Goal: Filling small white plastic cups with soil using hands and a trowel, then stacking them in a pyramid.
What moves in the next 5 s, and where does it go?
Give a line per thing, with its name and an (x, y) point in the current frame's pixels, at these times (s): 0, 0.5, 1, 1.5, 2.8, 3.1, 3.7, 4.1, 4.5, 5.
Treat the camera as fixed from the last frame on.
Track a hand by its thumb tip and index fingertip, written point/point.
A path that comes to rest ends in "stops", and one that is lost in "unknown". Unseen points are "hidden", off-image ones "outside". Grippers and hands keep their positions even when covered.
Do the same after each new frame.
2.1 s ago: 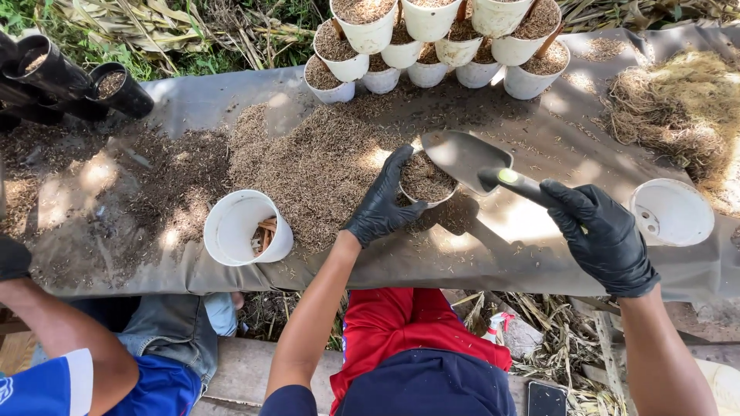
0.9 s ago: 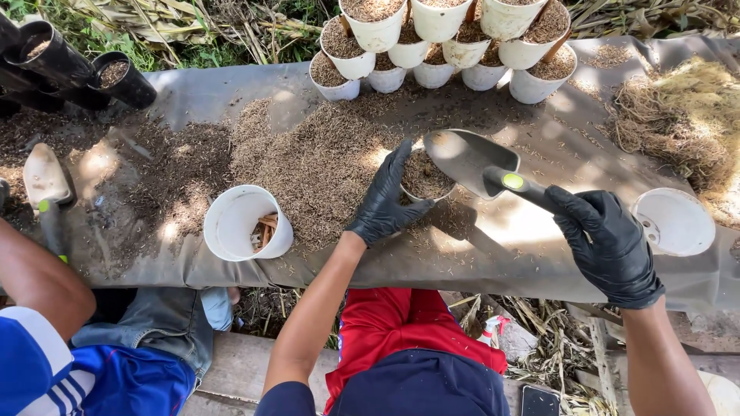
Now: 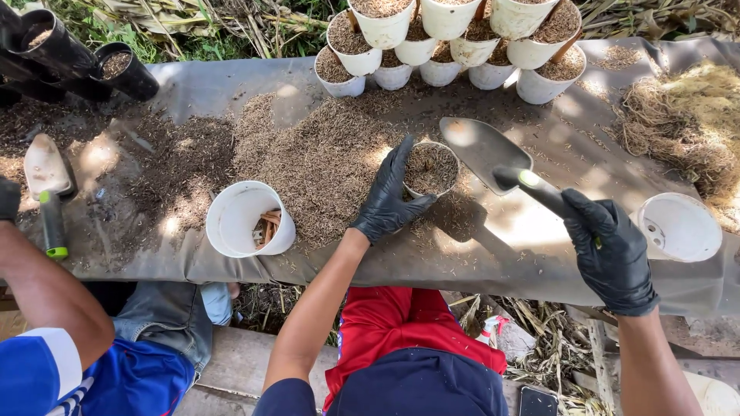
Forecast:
gray garden trowel with green accents: (517, 172) (518, 196) (518, 205) (509, 210) (513, 182) (513, 187) (515, 185) (511, 185) stops
white soil-filled cup with a cutting: (430, 171) (428, 171) (428, 171) (430, 170) (430, 185) stops
left hand: (435, 193)/(410, 137) (435, 195)/(412, 139) (435, 195)/(414, 139) (436, 195)/(413, 138) (439, 211)/(418, 144) (439, 218)/(418, 148) (439, 212)/(410, 145) stops
right hand: (573, 217)/(572, 193) (573, 242)/(577, 218) (583, 240)/(576, 219) (581, 238)/(565, 221) (579, 214)/(570, 193) (579, 219)/(571, 196) (579, 218)/(571, 195) (578, 215)/(568, 193) (577, 213)/(568, 190) (575, 209)/(563, 188)

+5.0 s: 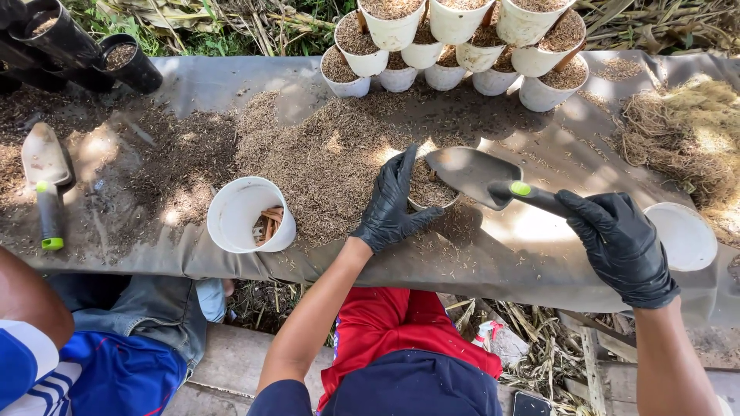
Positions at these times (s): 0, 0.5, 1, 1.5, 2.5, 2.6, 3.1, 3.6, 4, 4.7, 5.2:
gray garden trowel with green accents: (510, 186) (503, 185) (525, 226) (538, 233) (521, 195) stops
white soil-filled cup with a cutting: (431, 183) (430, 182) (430, 181) (432, 182) (432, 181) (432, 181) (430, 179) (434, 171) (461, 143) outside outside
left hand: (443, 207)/(413, 144) (438, 205)/(415, 147) (438, 208)/(412, 152) (442, 206)/(415, 147) (437, 214)/(415, 153) (441, 212)/(419, 151) (435, 210)/(410, 153) (436, 202)/(401, 144) (454, 175)/(426, 114) outside outside
right hand: (576, 214)/(566, 193) (568, 216)/(557, 195) (575, 273)/(582, 253) (580, 282)/(587, 265) (506, 230)/(522, 205) (464, 223)/(482, 189) (438, 229)/(456, 188) (434, 199)/(474, 143) (454, 176)/(506, 121) (520, 13)/outside outside

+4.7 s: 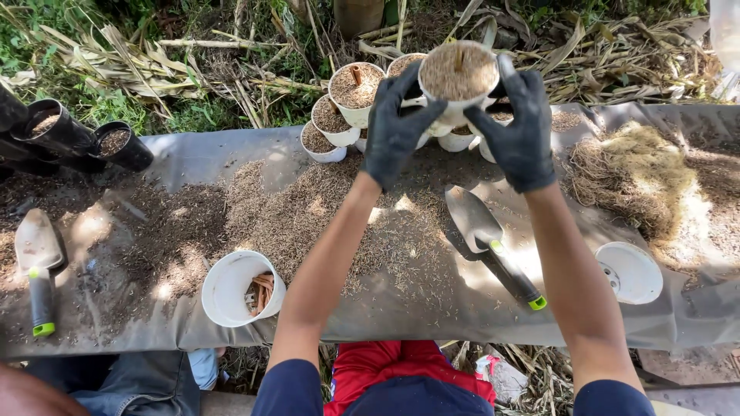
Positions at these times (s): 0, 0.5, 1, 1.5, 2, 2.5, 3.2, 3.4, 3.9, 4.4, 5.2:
white soil-filled cup with a cutting: (458, 79) (454, 50) (457, 48) (455, 44) (451, 48) (452, 64) stops
white plastic cup with drainage holes: (627, 274) (627, 274) (627, 274) (627, 274) (627, 274) (627, 274) (615, 272) (617, 272) (621, 270) (618, 267) (400, 279)
left hand: (444, 101)/(421, 60) (443, 69)/(430, 45) (443, 60)/(433, 65) (442, 55)/(434, 67) (438, 62)/(411, 26) (425, 67)/(390, 26) (420, 202)/(412, 160) (434, 259)/(434, 229) (393, 293)/(391, 264) (368, 306)/(365, 282) (376, 313)/(348, 272)
right hand: (466, 105)/(497, 62) (464, 66)/(494, 22) (466, 64)/(496, 20) (467, 63)/(494, 21) (466, 72)/(506, 25) (493, 105)/(548, 49) (581, 299)/(629, 248) (585, 287)/(634, 251) (594, 282)/(638, 241) (604, 280)/(637, 232) (388, 313)/(381, 255)

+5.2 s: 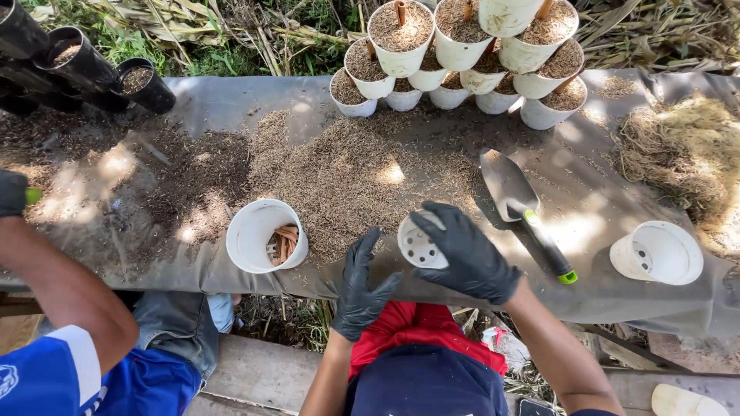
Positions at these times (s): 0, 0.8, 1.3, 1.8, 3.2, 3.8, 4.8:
gray garden trowel with green accents: (526, 211) (526, 212) (469, 162) (438, 126) (417, 155) (409, 166) (506, 180)
left hand: (400, 271)/(375, 227) (363, 179)/(356, 158) (368, 115)/(330, 109) (373, 122)/(340, 112) (374, 141)/(368, 131) (374, 130)/(367, 124) (440, 261)/(400, 204)
right hand: (411, 273)/(409, 213) (539, 239)/(547, 217) (485, 169)/(486, 164) (455, 146)/(441, 124) (438, 170)/(429, 149) (414, 190)/(411, 172) (530, 188)/(524, 170)

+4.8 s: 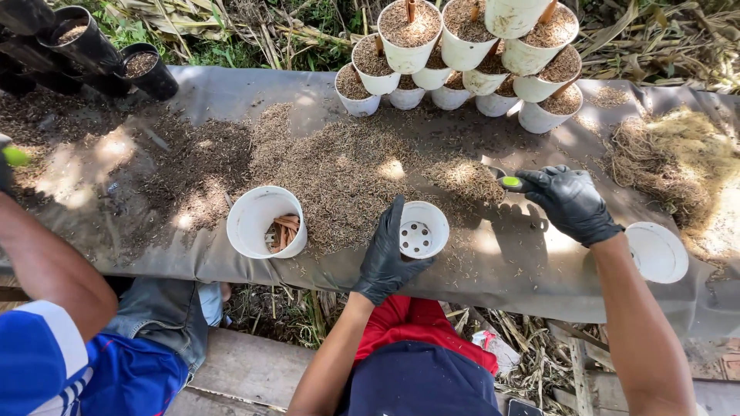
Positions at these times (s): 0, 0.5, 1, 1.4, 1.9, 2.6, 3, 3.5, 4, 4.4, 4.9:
gray garden trowel with green accents: (502, 180) (508, 176) (520, 145) (569, 169) (489, 149) (434, 169) (445, 171) (488, 159) (514, 161) (520, 143) (552, 174)
white plastic cup with drainage holes: (420, 230) (439, 193) (444, 184) (453, 202) (451, 220) (451, 220) (451, 220) (454, 218) (436, 190) (429, 181) (439, 217)
left hand: (436, 255)/(399, 198) (460, 215)/(414, 156) (464, 203)/(424, 150) (471, 223)/(432, 167) (404, 211)/(364, 179) (428, 151)/(392, 125) (385, 150)/(372, 121) (471, 257)/(439, 185) (462, 208)/(415, 157) (451, 199)/(410, 149) (462, 240)/(424, 181)
right hand: (525, 188)/(519, 171) (536, 173)/(521, 162) (565, 117)/(537, 126) (600, 163)/(626, 171) (512, 169)/(515, 159) (447, 185)/(444, 170) (462, 186)/(456, 168) (507, 174)/(503, 154) (550, 152)/(534, 144) (558, 124)/(555, 125) (578, 174)/(606, 187)

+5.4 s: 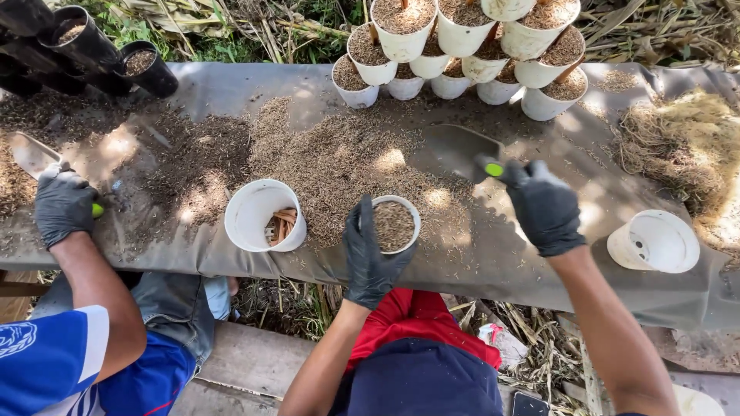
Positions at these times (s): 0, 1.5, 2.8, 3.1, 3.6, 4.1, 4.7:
gray garden trowel with green accents: (487, 165) (467, 184) (526, 182) (505, 186) (542, 179) (479, 173) (487, 172)
white plastic cup with drainage holes: (391, 225) (427, 229) (421, 202) (423, 190) (429, 190) (451, 218) (460, 222)
left hand: (418, 245)/(366, 193) (365, 207)/(368, 173) (438, 230)/(396, 167) (443, 212)/(398, 154) (448, 216)/(412, 160) (464, 251)/(441, 178) (388, 274)/(360, 218)
right hand: (508, 181)/(512, 174) (489, 207)/(497, 196) (560, 199)/(548, 175) (541, 194)/(526, 171) (577, 195)/(574, 169) (498, 188)/(502, 176) (501, 192)/(505, 177)

